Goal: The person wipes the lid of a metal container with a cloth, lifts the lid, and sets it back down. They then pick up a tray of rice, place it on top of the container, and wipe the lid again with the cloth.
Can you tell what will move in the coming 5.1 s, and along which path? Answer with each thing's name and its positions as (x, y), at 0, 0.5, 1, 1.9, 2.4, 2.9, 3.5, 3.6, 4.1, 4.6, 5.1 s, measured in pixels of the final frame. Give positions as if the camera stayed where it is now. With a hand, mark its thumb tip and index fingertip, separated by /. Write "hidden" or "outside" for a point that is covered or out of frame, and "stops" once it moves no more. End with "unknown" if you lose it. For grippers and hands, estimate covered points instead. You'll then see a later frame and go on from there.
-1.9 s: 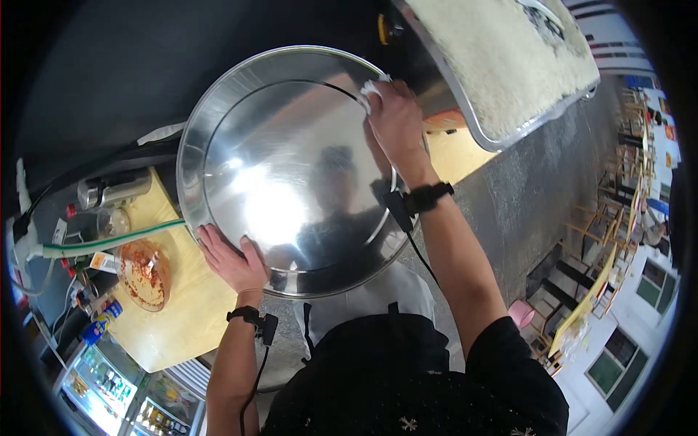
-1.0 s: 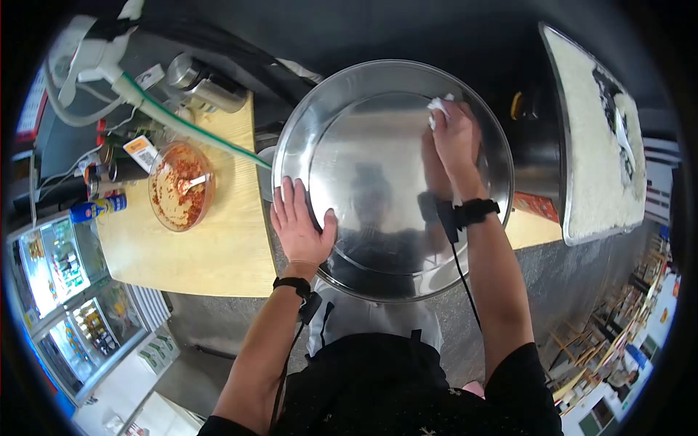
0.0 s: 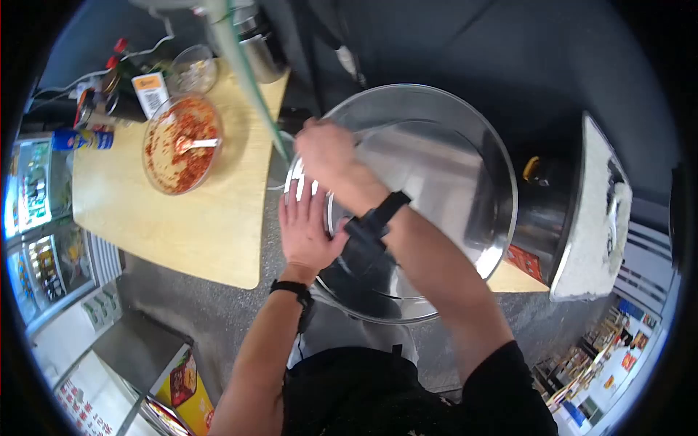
crumpled white wiping cloth: (365, 109) (417, 85) (507, 171) (445, 312) (368, 329) (400, 331) (321, 236) (318, 197) (348, 104) (335, 124) (295, 218)
left hand: (346, 223)/(321, 183) (341, 220)/(322, 179) (344, 220)/(323, 179) (349, 219)/(328, 183) (344, 220)/(320, 181) (392, 341)/(405, 314) (331, 241)/(326, 225) (323, 202)/(318, 187) (337, 106)/(346, 99) (327, 132)/(331, 121) (295, 226)/(293, 213)
right hand: (312, 146)/(313, 142) (420, 88)/(422, 87) (508, 165)/(513, 167) (448, 313)/(449, 317) (379, 322)/(370, 315) (415, 317)/(397, 312) (427, 257)/(447, 243) (425, 246)/(450, 233) (421, 242)/(449, 229) stops

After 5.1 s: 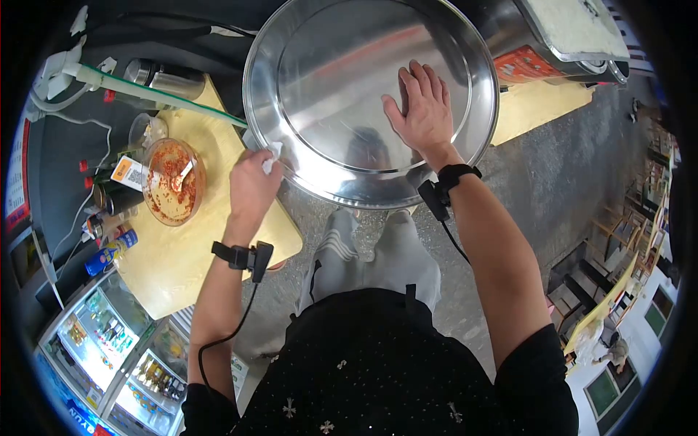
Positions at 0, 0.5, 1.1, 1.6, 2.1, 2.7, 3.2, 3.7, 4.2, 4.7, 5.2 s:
crumpled white wiping cloth: (272, 157) (384, 207) (418, 207) (362, 193) (310, 202) (318, 193) (342, 181) (336, 187) (474, 119) (458, 97) (442, 75)
left hand: (276, 162)/(269, 155) (384, 220)/(379, 210) (406, 219)/(408, 205) (362, 200)/(358, 193) (323, 206)/(320, 202) (330, 190)/(322, 190) (349, 181)/(343, 186) (329, 149)/(317, 133) (342, 142)/(317, 109) (340, 142)/(315, 108) (339, 140)/(312, 104)
right hand: (388, 98)/(404, 71) (390, 100)/(407, 72) (390, 100)/(408, 71) (390, 100)/(405, 71) (387, 100)/(403, 74) (389, 100)/(407, 72) (357, 197)/(358, 178) (351, 200)/(347, 180) (477, 138)/(474, 120) (413, 143)/(405, 133) (456, 85)/(445, 69)

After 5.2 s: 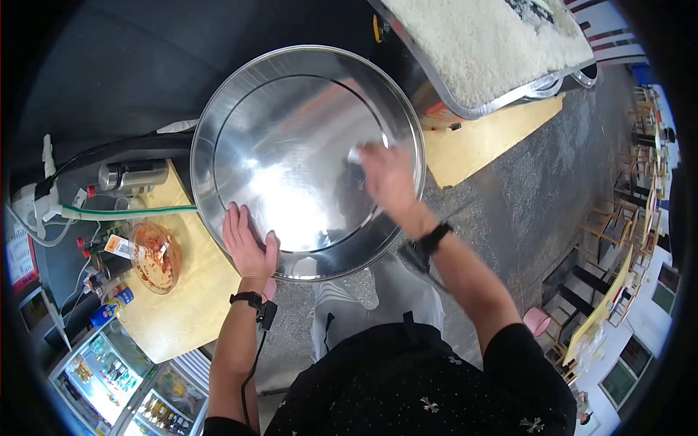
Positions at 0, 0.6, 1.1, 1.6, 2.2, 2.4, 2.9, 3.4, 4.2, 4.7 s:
crumpled white wiping cloth: (354, 156) (303, 76) hidden hidden (404, 256) (413, 280) (441, 312) (446, 303) (449, 301) (455, 294)
large round steel lid: (308, 162) (308, 162) (308, 162) (308, 162) (309, 153) (306, 148) (301, 151) (281, 173) (194, 207) (266, 157)
left hand: (269, 232)/(241, 206) (270, 235)/(240, 208) (266, 239)/(250, 224) (254, 237)/(242, 222) (211, 225)/(211, 220) (214, 219)/(216, 216) (210, 225)/(217, 222) (173, 237)/(190, 221) (109, 280)/(130, 288) (219, 313)/(201, 279)
right hand: (371, 162)/(358, 148) (306, 80)/(302, 75) (223, 204)/(215, 201) (249, 182)/(245, 170) (404, 266)/(409, 253) (413, 289)/(420, 275) (440, 318)/(443, 310) (445, 302)/(443, 296) (451, 299)/(450, 294) (454, 294)/(453, 287)

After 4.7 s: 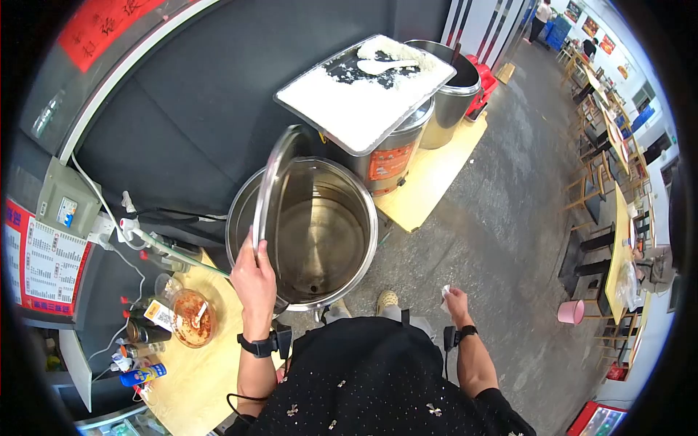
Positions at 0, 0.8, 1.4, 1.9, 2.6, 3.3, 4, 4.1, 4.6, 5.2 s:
crumpled white wiping cloth: (445, 294) (448, 299) (407, 279) (391, 287) (386, 274) (461, 357) (495, 294) (499, 279) (482, 121) (445, 63)
large round steel lid: (275, 202) (280, 219) (324, 271) (307, 247) (299, 229) stops
left hand: (259, 244)/(251, 230) (246, 286)/(239, 267) (295, 336)/(297, 327) (310, 334)/(315, 320) (314, 288)/(288, 264) (314, 278)/(288, 263) (323, 265)/(287, 263) (318, 262)/(285, 262) (318, 147)/(328, 149) (309, 145)/(325, 141)
right hand: (443, 293)/(442, 291) (447, 298)/(443, 295) (396, 239)/(389, 250) (380, 271)/(377, 275) (385, 273)/(390, 270) (463, 350)/(459, 351) (493, 291)/(492, 290) (499, 271)/(498, 274) (480, 105)/(476, 113) (431, 52)/(428, 58)

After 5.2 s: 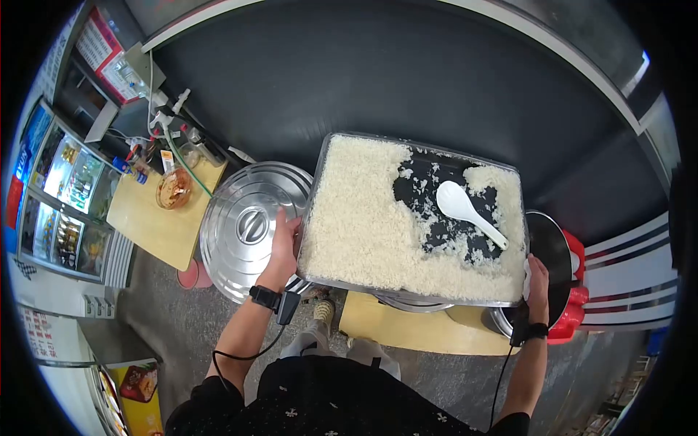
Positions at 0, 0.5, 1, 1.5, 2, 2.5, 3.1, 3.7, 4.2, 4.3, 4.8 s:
crumpled white wiping cloth: (527, 281) (533, 271) (527, 246) (522, 264) (517, 281) (550, 330) (589, 262) (580, 248) (563, 209) (559, 188) (581, 258)
metal tray of rice with white paddle: (412, 220) (420, 220) (442, 225) (439, 224) (435, 226) (436, 221) stops
left hand: (281, 208)/(314, 216) (270, 215)/(309, 224) (238, 235)/(277, 239) (254, 198)/(290, 219) (264, 195)/(289, 213) (259, 286)/(260, 281) (547, 258)/(537, 248) (549, 236)/(528, 219) stops
right hand: (531, 255)/(523, 256) (538, 252)/(530, 254) (533, 249)/(524, 250) (527, 251)/(517, 256) (527, 267)/(517, 273) (555, 326)/(555, 315) (591, 270)/(593, 259) (584, 254)/(584, 246) (568, 213)/(566, 207) (562, 194)/(561, 188) (586, 257)/(584, 253)

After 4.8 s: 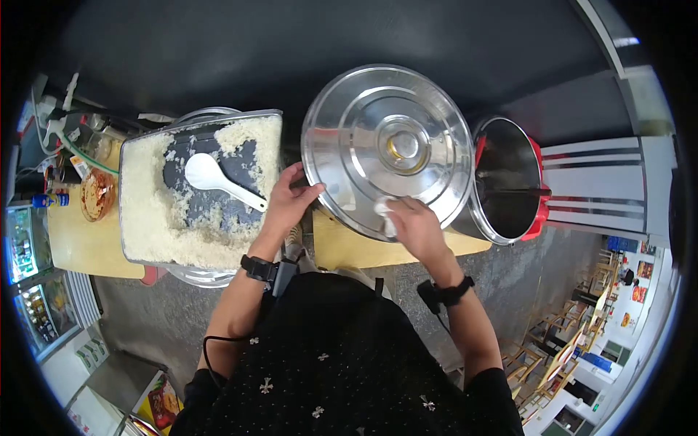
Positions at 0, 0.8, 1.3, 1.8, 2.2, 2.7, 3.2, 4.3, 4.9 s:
crumpled white wiping cloth: (385, 211) (427, 177) (374, 177) (314, 124) (304, 131) (302, 164) (315, 180) (409, 230) (438, 222)
left hand: (321, 186)/(305, 164) (319, 184)/(305, 165) (320, 184)/(305, 165) (318, 184)/(303, 166) (317, 183)/(303, 168) (308, 186)/(294, 172) (313, 142)/(303, 125) (309, 138)/(286, 116) (373, 203)/(350, 157)
right hand: (397, 210)/(394, 205) (428, 179)/(431, 173) (377, 185)/(382, 180) (320, 126)/(317, 121) (309, 130)/(308, 124) (310, 168)/(307, 161) (328, 190)/(321, 180) (419, 241)/(415, 233) (442, 231)/(443, 225)

